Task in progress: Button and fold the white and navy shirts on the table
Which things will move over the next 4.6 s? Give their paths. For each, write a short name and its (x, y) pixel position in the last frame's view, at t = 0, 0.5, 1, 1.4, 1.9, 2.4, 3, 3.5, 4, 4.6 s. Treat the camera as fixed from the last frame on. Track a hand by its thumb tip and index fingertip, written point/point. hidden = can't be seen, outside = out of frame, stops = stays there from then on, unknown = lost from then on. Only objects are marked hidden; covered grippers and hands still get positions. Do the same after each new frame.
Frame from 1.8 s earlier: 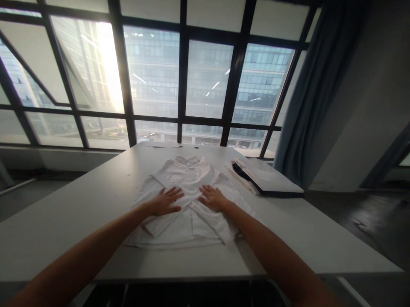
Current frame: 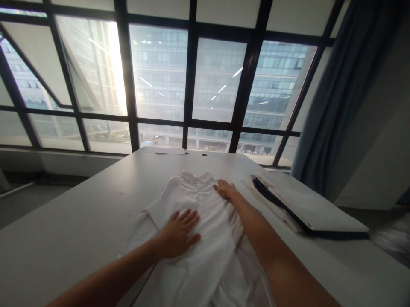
white button-up shirt: (201, 235) (198, 238) (199, 236) (199, 233) (199, 222) (202, 210) (203, 213) (206, 215) (215, 213) (209, 214)
left hand: (201, 236)/(202, 218) (182, 192)/(179, 184) (180, 197)/(178, 189) (190, 206)/(188, 196) (199, 211)/(199, 200) (198, 218)/(198, 206) (143, 232)/(130, 234) (159, 214)/(159, 209) (200, 231)/(201, 223) (193, 248)/(195, 227)
right hand: (214, 185)/(218, 180) (218, 197)/(223, 189) (221, 201)/(225, 193) (215, 203)/(218, 195) (208, 210)/(212, 198) (212, 209)/(214, 200) (263, 226)/(271, 224) (261, 224)/(261, 226) (261, 222)/(260, 221) (242, 218)/(240, 212)

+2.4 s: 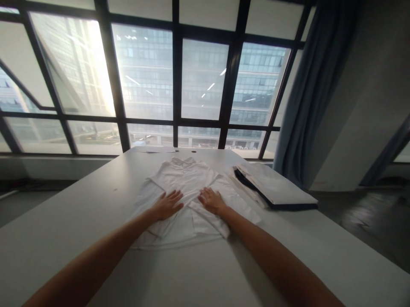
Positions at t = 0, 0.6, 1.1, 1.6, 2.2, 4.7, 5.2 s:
white button-up shirt: (189, 198) (189, 199) (191, 200) (199, 199) (193, 199) (201, 201) (202, 202)
left hand: (184, 203)/(185, 195) (138, 218)/(126, 221) (150, 201)/(150, 198) (186, 212)/(187, 207) (180, 226)/(182, 211) (206, 193)/(207, 193) (211, 192)/(211, 190)
right hand: (197, 196)/(199, 190) (239, 206)/(245, 204) (236, 204)/(237, 206) (236, 202)/(236, 202) (219, 199)/(218, 196) (226, 216)/(230, 212) (232, 212)/(236, 208)

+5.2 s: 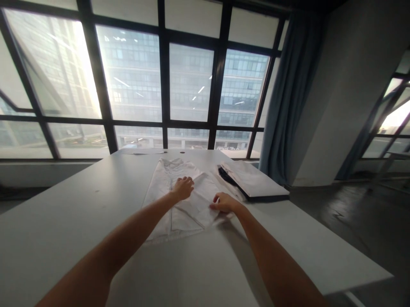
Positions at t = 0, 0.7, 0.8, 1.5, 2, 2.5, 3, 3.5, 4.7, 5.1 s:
white button-up shirt: (184, 198) (177, 196) (172, 196) (168, 199) (169, 202) (173, 218) (173, 213) (171, 211) (174, 212) (172, 208)
left hand: (193, 188)/(194, 187) (173, 194)/(174, 191) (165, 198)/(168, 195) (171, 220)/(178, 210) (173, 229)/(178, 216) (177, 223)/(182, 210) (182, 232)/(185, 216) (183, 245)/(187, 222) (174, 187)/(171, 182) (169, 179)/(167, 175)
right hand: (212, 206)/(216, 202) (196, 197)/(193, 192) (183, 204)/(181, 196) (182, 214)/(179, 205) (191, 235)/(185, 214) (183, 191)/(181, 185) (181, 181)/(182, 179) (181, 175)/(184, 173) (177, 174)/(183, 172) (169, 188)/(172, 184)

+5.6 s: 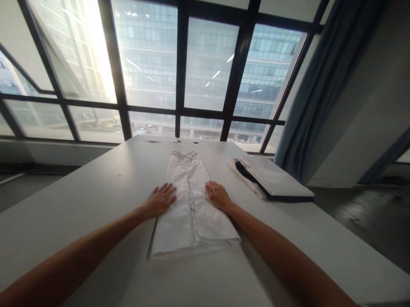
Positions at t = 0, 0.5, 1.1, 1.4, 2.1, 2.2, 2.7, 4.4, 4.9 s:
white button-up shirt: (190, 198) (192, 203) (195, 190) (189, 207) (188, 203) (188, 201) (189, 207) (197, 200) (239, 159)
left hand: (175, 196)/(176, 188) (162, 209)/(171, 202) (159, 183)/(168, 188) (168, 181)/(162, 192) (181, 191)/(179, 183) (190, 206)/(188, 194) (184, 219)/(185, 203) (168, 187)/(169, 184) (172, 193)/(173, 187)
right hand: (206, 186)/(204, 184) (223, 207)/(211, 193) (229, 177)/(223, 182) (205, 183)/(211, 186) (194, 187)/(196, 178) (189, 197)/(189, 188) (191, 220)/(193, 202) (223, 195)/(226, 194) (256, 135)/(253, 134)

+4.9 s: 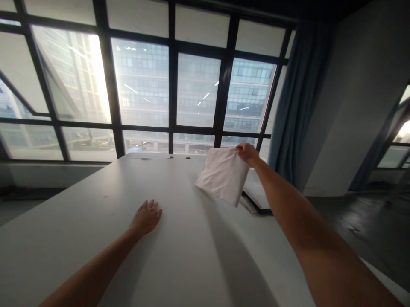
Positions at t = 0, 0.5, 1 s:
white button-up shirt: (224, 174) (243, 183) (263, 191)
left hand: (161, 212)/(162, 205) (160, 211)/(157, 204) (180, 209)/(175, 199)

